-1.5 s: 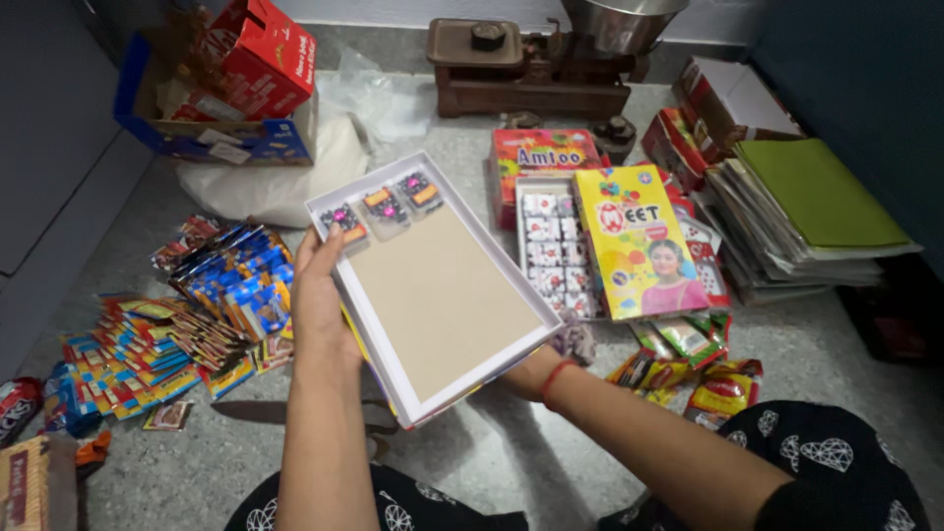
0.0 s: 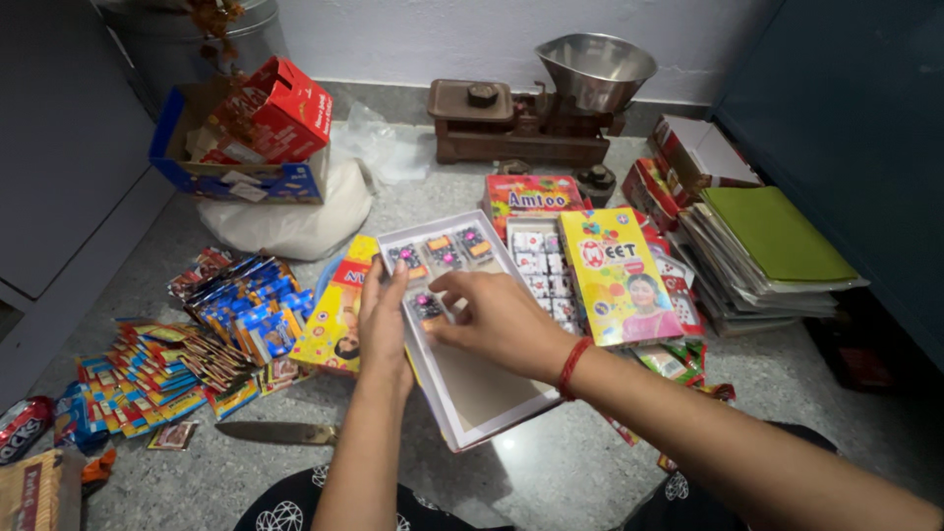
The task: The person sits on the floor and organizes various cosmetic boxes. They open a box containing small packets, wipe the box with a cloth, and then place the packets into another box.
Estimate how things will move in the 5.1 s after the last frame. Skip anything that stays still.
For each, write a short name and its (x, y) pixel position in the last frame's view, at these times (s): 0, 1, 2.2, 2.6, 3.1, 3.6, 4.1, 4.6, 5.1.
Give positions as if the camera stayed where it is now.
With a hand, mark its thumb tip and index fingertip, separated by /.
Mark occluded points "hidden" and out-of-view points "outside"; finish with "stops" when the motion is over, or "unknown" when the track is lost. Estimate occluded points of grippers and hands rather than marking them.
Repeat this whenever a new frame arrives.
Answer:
white cardboard box tray: (469, 336) (480, 326) (494, 326) (494, 319) (489, 326) (480, 329) (485, 333) (448, 319) (371, 288)
yellow Meet box lid: (619, 274) (619, 274) (651, 275) stops
small clear case with black and magenta contents: (429, 310) (429, 303) (443, 300) (445, 295) (441, 298) (432, 305) (432, 308) (397, 300) (321, 296)
small clear case with black and magenta contents: hidden hidden hidden hidden (546, 234) (482, 293) (471, 300) (428, 288) (346, 268)
left hand: (400, 266)/(393, 249) (406, 263)/(403, 246) (427, 257)/(420, 244) (426, 254)/(422, 241) (424, 259)/(414, 244) (413, 267)/(404, 249) (413, 269)/(405, 251) (372, 266)/(358, 248) (275, 271)/(266, 259)
right hand: (432, 332)/(437, 292) (533, 250)/(537, 240) (572, 263)/(564, 233) (577, 250)/(563, 236) (548, 233)/(557, 237) (487, 289)/(496, 295) (484, 324)/(480, 281) (498, 267)/(500, 245) (494, 340)/(495, 316)

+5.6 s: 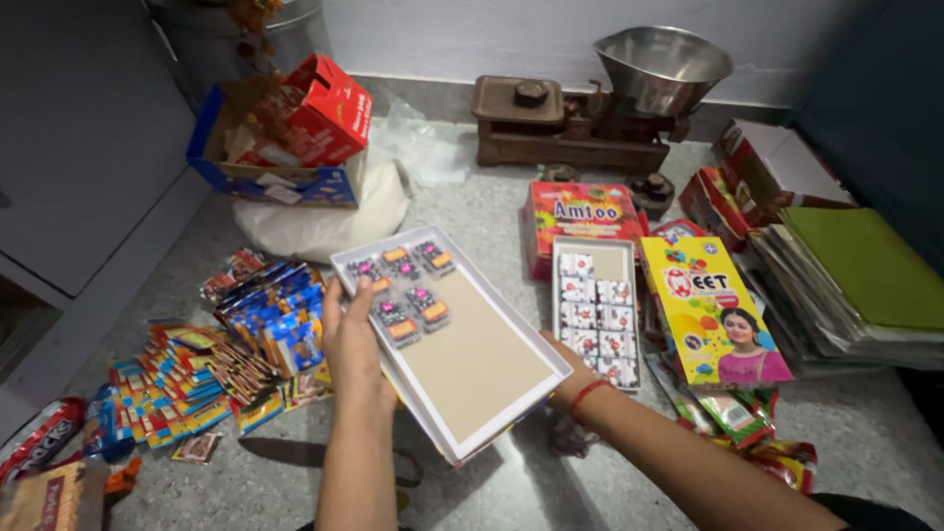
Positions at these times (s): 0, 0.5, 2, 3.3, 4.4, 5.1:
white cardboard box tray: (447, 339) (452, 341) (440, 334) (434, 332) (440, 340) (398, 311)
small clear case with black and magenta contents: (395, 322) (400, 321) (394, 323) (382, 321) (395, 325) (352, 317)
small clear case with black and magenta contents: (428, 305) (433, 304) (424, 305) (414, 303) (426, 311) (378, 292)
small clear case with pink contents: (524, 336) (536, 301) (432, 367) (422, 364) (432, 373) (402, 351)
small clear case with pink contents: hidden hidden hidden hidden (469, 355) (425, 322)
left hand: (365, 284)/(353, 266) (370, 281)/(360, 259) (361, 289)/(336, 269) (344, 292)/(326, 275) (359, 294)/(343, 273) (306, 291)/(282, 278)
right hand: (515, 376)/(509, 358) (531, 310)/(551, 305) (491, 334)/(483, 315) (533, 349)/(529, 337) (474, 385)/(488, 340) (541, 300)/(542, 285)

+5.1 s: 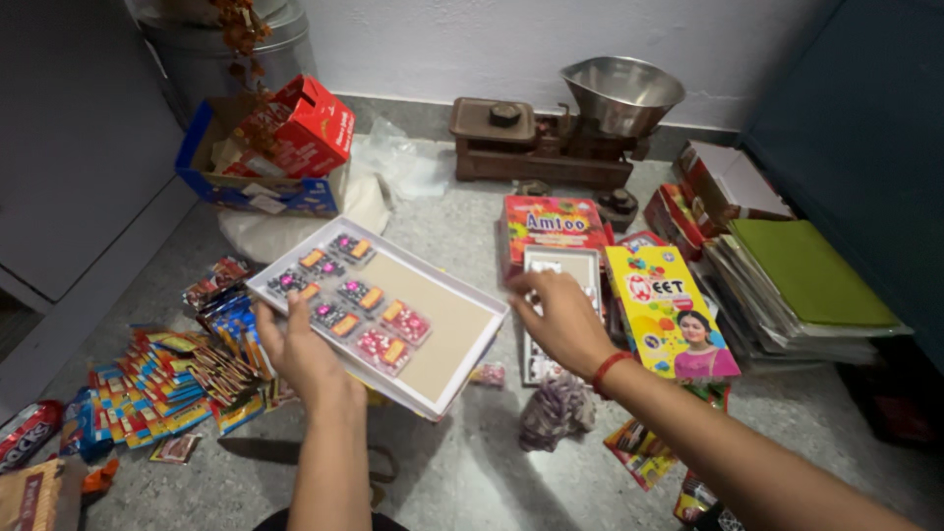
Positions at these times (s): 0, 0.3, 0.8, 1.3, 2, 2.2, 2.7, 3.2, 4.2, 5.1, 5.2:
white cardboard box tray: (381, 313) (389, 310) (404, 320) (409, 320) (431, 336) (449, 351) (455, 357) (457, 350) (448, 339) stops
small clear case with black and magenta contents: (336, 319) (342, 312) (356, 313) (360, 311) (378, 319) (393, 326) (400, 329) (398, 325) (388, 322) (411, 324) (411, 324)
small clear case with black and magenta contents: (361, 295) (370, 289) (385, 293) (390, 291) (410, 306) (428, 317) (433, 321) (433, 313) (423, 305) (436, 308) (435, 305)
small clear case with pink contents: (383, 350) (390, 348) (396, 354) (401, 353) (410, 364) (419, 375) (422, 380) (422, 375) (415, 374) (451, 363) (452, 360)
small clear case with pink contents: (406, 323) (413, 321) (423, 329) (427, 328) (440, 346) (452, 362) (457, 367) (457, 360) (448, 356) (475, 345) (473, 340)
small clear case with pink contents: (488, 375) (488, 375) hidden hidden (521, 275) (498, 317) (487, 357) (490, 346) (482, 338) hidden hidden
left hand: (294, 293)/(271, 282) (302, 288)/(278, 272) (319, 281)/(300, 264) (326, 281)/(306, 264) (351, 289)/(342, 270) (372, 292)/(366, 273) (380, 293)/(377, 274) (377, 294)/(376, 285) (361, 291)/(383, 291) (371, 298)/(395, 287) (371, 300)/(398, 287)
right hand: (513, 302)/(514, 288) (510, 382)/(507, 354) (491, 384)/(481, 360) (468, 382)/(462, 356) (520, 298)/(528, 248) (510, 348)/(495, 291) (502, 379)/(485, 312) (523, 344)/(506, 357) (518, 323)/(498, 342) (481, 294)/(509, 295) (462, 308)/(490, 307)

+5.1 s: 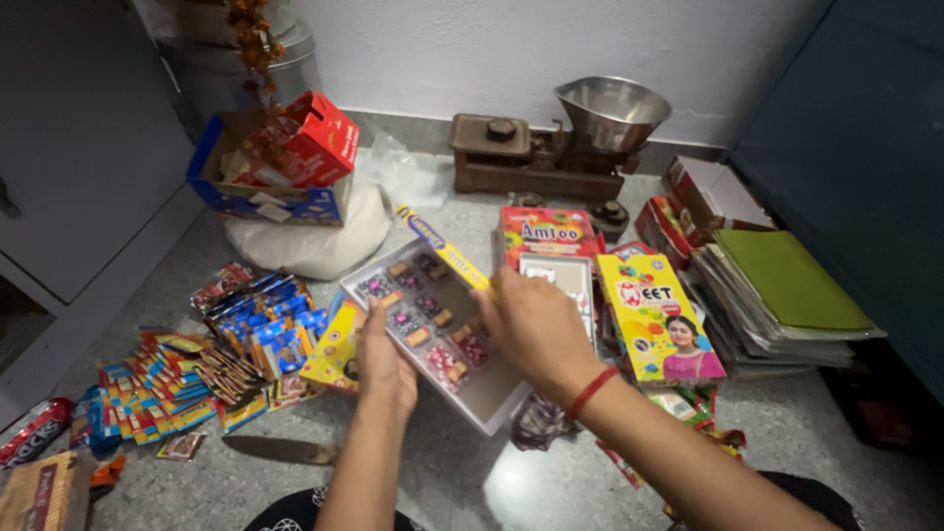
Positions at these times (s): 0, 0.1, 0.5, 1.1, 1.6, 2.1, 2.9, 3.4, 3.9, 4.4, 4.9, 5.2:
white cardboard box tray: (440, 336) (439, 339) (421, 356) (452, 398) hidden hidden (508, 407) (526, 427) (514, 432) (502, 436) hidden hidden
red and yellow Gangore box lid: (450, 258) (444, 273) (449, 309) (476, 329) (484, 337) (494, 343) (545, 333) (560, 358) (546, 341) (532, 357) stops
left hand: (371, 300)/(394, 290) (371, 303)/(397, 291) (372, 303)/(385, 285) (380, 293)/(416, 282) (445, 303)/(442, 290) (455, 306)/(434, 300) (511, 307)/(510, 300) (529, 338)/(524, 346) (518, 324)/(500, 308) (511, 330)/(501, 331) (504, 334)/(501, 337) (494, 334)/(496, 354)
right hand: (477, 295)/(504, 297) (460, 308)/(486, 308) (435, 367)/(442, 357) (517, 291)/(516, 306) (519, 308)/(523, 309) (526, 321)/(523, 303) (582, 315)/(574, 329) (593, 338)/(576, 335) (585, 324)/(570, 306) (581, 334)/(566, 317) (573, 337)/(561, 345) (572, 338)/(561, 347)

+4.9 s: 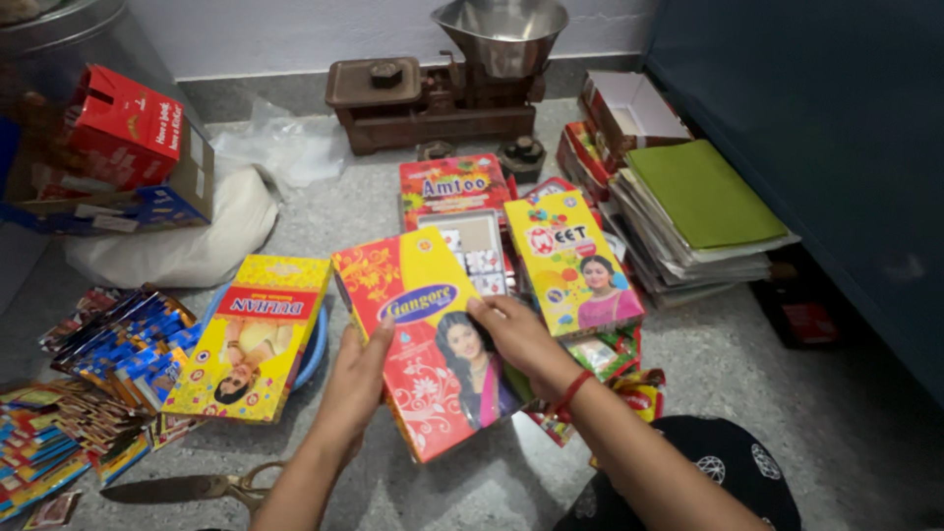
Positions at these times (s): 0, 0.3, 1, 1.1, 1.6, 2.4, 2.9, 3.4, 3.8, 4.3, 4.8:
white cardboard box tray: hidden hidden hidden hidden hidden (421, 308) (423, 397) (404, 373) (405, 371) (413, 397) (423, 427)
red and yellow Gangore box lid: (431, 339) (436, 344) (457, 333) (460, 329) (471, 314) (480, 305) (462, 335) (458, 338) (468, 341) (459, 345) (457, 350)
left hand: (387, 324)/(392, 324) (381, 322)/(395, 341) (425, 336)/(436, 329) (427, 334)/(433, 331) (464, 371)/(437, 330) (475, 387)/(450, 344) (416, 322)/(431, 329) (368, 322)/(413, 325) (373, 319)/(412, 325) (386, 315)/(419, 322) (400, 324)/(417, 327)
right hand: (476, 307)/(468, 316) (475, 308)/(469, 319) (485, 310)/(478, 307) (489, 310)/(484, 304) (502, 299)/(495, 297) (512, 294)/(503, 288) (495, 307)/(485, 292) (492, 306)/(487, 284) (497, 309)/(486, 297) (484, 316)/(477, 295) (482, 321)/(473, 310)

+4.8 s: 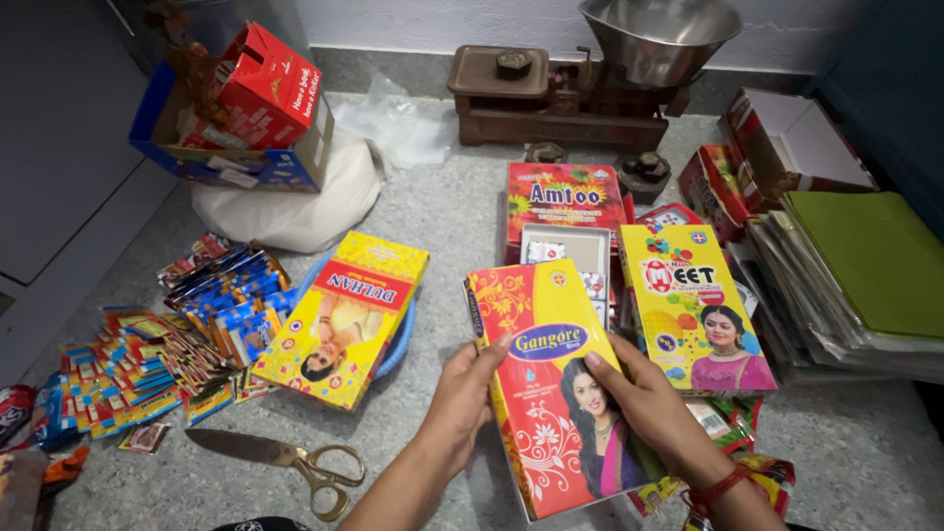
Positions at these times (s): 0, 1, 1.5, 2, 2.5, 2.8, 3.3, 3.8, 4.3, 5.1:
white cardboard box tray: (509, 457) (474, 397) (508, 389) (525, 392) (490, 396) (481, 403) (491, 406) (497, 414) (499, 397) (405, 304)
red and yellow Gangore box lid: (556, 381) (538, 355) (593, 310) (608, 438) (569, 398) (563, 410) (562, 407) (566, 417) (572, 400) (594, 293)
small clear case with black and magenta contents: hidden hidden (485, 360) (508, 384) hidden hidden hidden hidden hidden (368, 308)
small clear case with black and magenta contents: hidden hidden (519, 353) (544, 379) hidden hidden hidden hidden hidden (400, 282)
small clear case with pink contents: hidden hidden (503, 443) (496, 459) hidden hidden hidden hidden hidden (421, 367)
small clear case with pink contents: hidden hidden (544, 438) hidden hidden hidden hidden hidden hidden (451, 340)
left hand: (502, 340)/(515, 345) (440, 312)/(491, 312) (441, 310)/(490, 321) (476, 320)/(526, 337) (471, 315)/(515, 332) (473, 323)/(516, 341) (487, 335)/(529, 340) (508, 349)/(524, 360) (485, 338)/(517, 350) (304, 289)/(344, 278)
right hand: (591, 356)/(576, 338) (598, 351)/(584, 324) (678, 304)/(664, 293) (598, 371)/(561, 370) (604, 277)/(633, 231) (600, 338)/(608, 320) (608, 323)/(599, 314) (605, 337)/(600, 321) (633, 325)/(617, 311) (650, 236)/(652, 219)

